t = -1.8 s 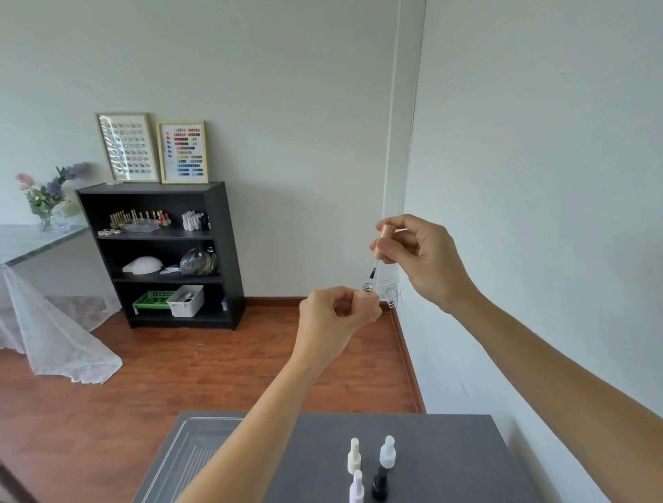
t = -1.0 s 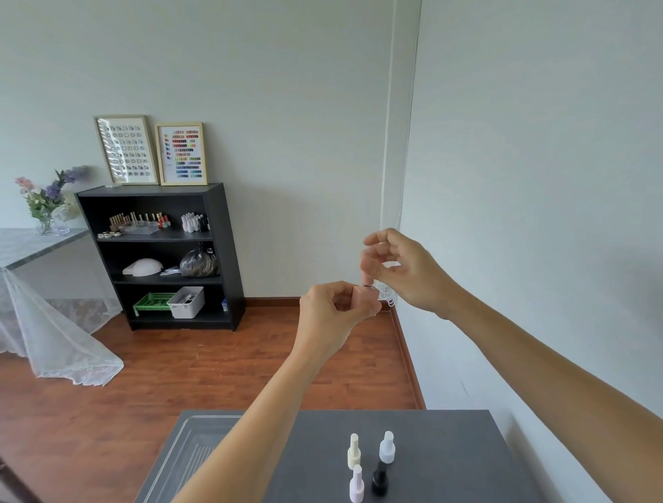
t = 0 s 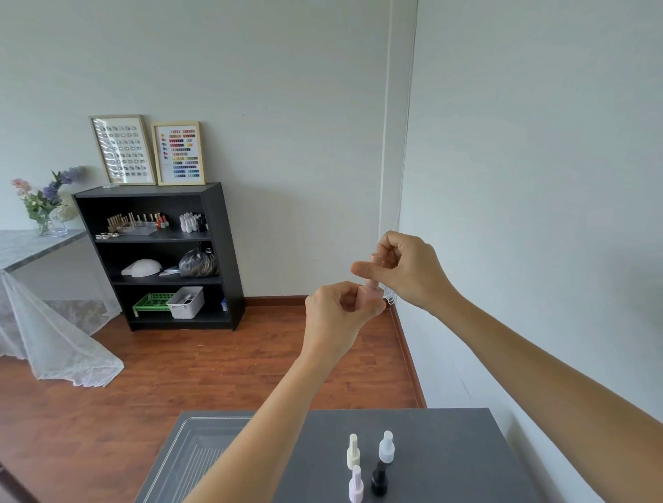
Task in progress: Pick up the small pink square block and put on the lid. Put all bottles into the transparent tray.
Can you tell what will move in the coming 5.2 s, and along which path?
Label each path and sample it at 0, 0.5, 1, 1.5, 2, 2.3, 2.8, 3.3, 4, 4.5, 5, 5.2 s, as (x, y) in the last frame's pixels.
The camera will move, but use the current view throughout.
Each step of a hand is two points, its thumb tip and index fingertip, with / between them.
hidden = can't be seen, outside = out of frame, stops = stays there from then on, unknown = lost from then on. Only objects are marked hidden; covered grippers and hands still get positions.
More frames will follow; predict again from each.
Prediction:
pink square nail polish bottle: (370, 299) (366, 300) (367, 302) (370, 308) (364, 307) (366, 323) (398, 426) (410, 478) (311, 458) (235, 436) (245, 437) (246, 435)
pink nail polish brush cap: (374, 271) (370, 269) (371, 273) (371, 277) (367, 280) (368, 297) (401, 404) (417, 456) (313, 434) (238, 417) (246, 423) (246, 420)
pale lilac nail polish bottle: (356, 485) (356, 485) (356, 485) (356, 485) (356, 485) (356, 485) (356, 485) (363, 476) (264, 452) (208, 433) (224, 429) (228, 427)
left hand: (385, 302)/(374, 306) (380, 301)/(371, 307) (381, 303)/(371, 309) (384, 309)/(379, 304) (377, 305)/(358, 324) (378, 324)/(363, 337) (385, 437)/(374, 411) (345, 481)/(352, 484) (260, 446)/(258, 444) (210, 428)/(209, 426) (222, 428)/(223, 430) (224, 428)/(226, 430)
right hand: (347, 269)/(378, 264) (356, 275)/(366, 263) (359, 280)/(365, 267) (365, 271)/(358, 265) (363, 274)/(359, 266) (364, 291)/(363, 286) (398, 402)/(400, 403) (416, 462)/(416, 461) (311, 443)/(313, 442) (234, 426)/(237, 425) (244, 426)/(242, 427) (242, 422)/(244, 422)

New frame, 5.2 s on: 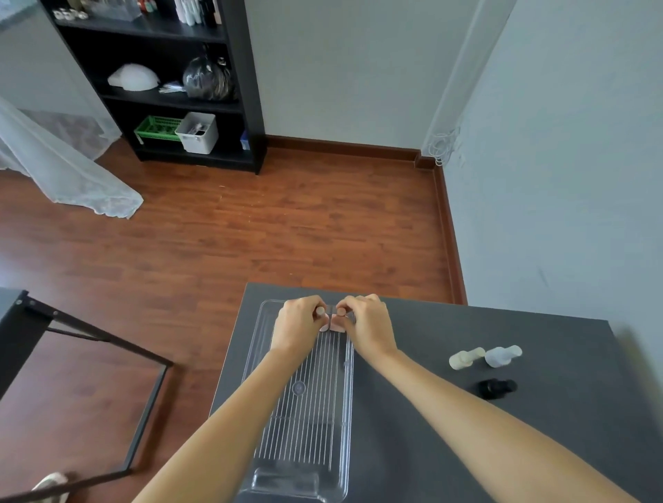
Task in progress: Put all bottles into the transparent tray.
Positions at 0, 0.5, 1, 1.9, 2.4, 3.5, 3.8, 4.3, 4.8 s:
cream nail polish bottle: (465, 359) (465, 359) (464, 359) (472, 333) (344, 336) (308, 317) stops
black nail polish bottle: (495, 389) (495, 389) (495, 389) (470, 385) (309, 357) (294, 315) stops
left hand: (316, 319)/(319, 322) (321, 314)/(323, 310) (403, 353)/(393, 325) (475, 385)/(472, 378) (308, 359)/(304, 351) (291, 315)/(293, 310) (295, 324)/(290, 305) (305, 418)/(295, 394) (306, 432)/(291, 404)
right hand: (338, 316)/(341, 315) (388, 317)/(388, 303) (491, 361)/(474, 359) (497, 327)/(490, 323) (357, 327)/(353, 324) (313, 307)/(309, 304) (312, 312)/(308, 299) (396, 345)/(390, 331) (516, 371)/(499, 348)

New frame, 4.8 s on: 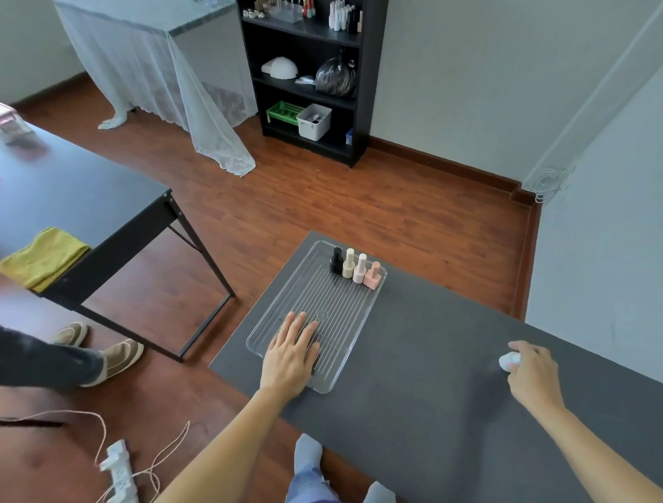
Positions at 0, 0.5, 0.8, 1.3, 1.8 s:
white nail polish bottle: (510, 361) (383, 294) (321, 260) (319, 258) (320, 253)
right hand: (525, 378)/(516, 355) (391, 293)/(390, 289) (330, 256)/(326, 250) (322, 249)/(324, 245) (347, 247)/(353, 232)

